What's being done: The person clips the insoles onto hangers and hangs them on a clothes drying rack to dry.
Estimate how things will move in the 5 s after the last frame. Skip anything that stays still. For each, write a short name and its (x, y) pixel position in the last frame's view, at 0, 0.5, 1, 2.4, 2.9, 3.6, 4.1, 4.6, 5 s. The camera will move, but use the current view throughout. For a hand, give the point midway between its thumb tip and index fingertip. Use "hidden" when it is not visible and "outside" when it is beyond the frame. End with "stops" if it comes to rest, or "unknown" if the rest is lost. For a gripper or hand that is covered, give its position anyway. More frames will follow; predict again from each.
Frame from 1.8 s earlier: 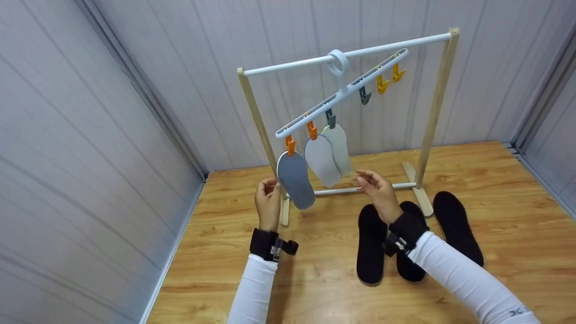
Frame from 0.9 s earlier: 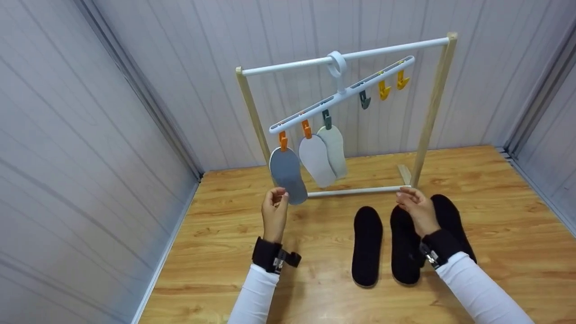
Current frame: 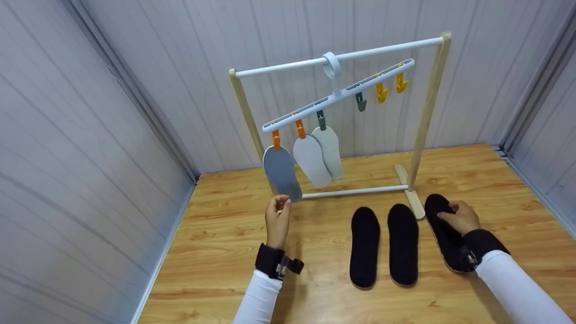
black insole: (448, 232) (449, 233) (449, 233) (443, 229) (420, 229) (402, 226) (396, 221) stops
left hand: (286, 197) (288, 200) (286, 202) (322, 178) (339, 158) (348, 123) (357, 113) (358, 104) (362, 98)
right hand: (442, 207) (448, 215) (451, 217) (446, 209) (424, 211) (405, 209) (398, 204) (397, 209) (396, 210)

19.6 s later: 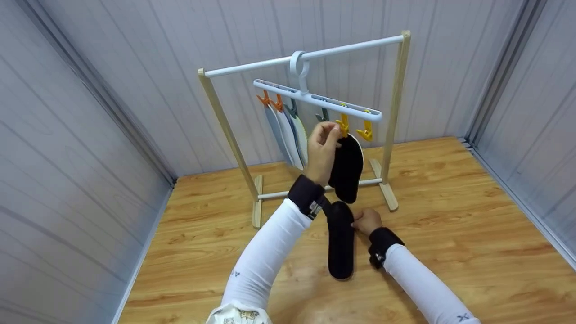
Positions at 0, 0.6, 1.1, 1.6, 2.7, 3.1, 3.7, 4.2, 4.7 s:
black insole: (340, 240) (341, 239) (345, 239) (350, 249) (371, 221) (370, 218) (371, 210) (370, 203) (371, 199)
left hand: (336, 125) (354, 127) (361, 119) (363, 120) (362, 124) stops
right hand: (349, 221) (352, 218) (357, 217) (357, 225) (385, 202) (385, 200) (385, 195) (383, 188) (385, 183)

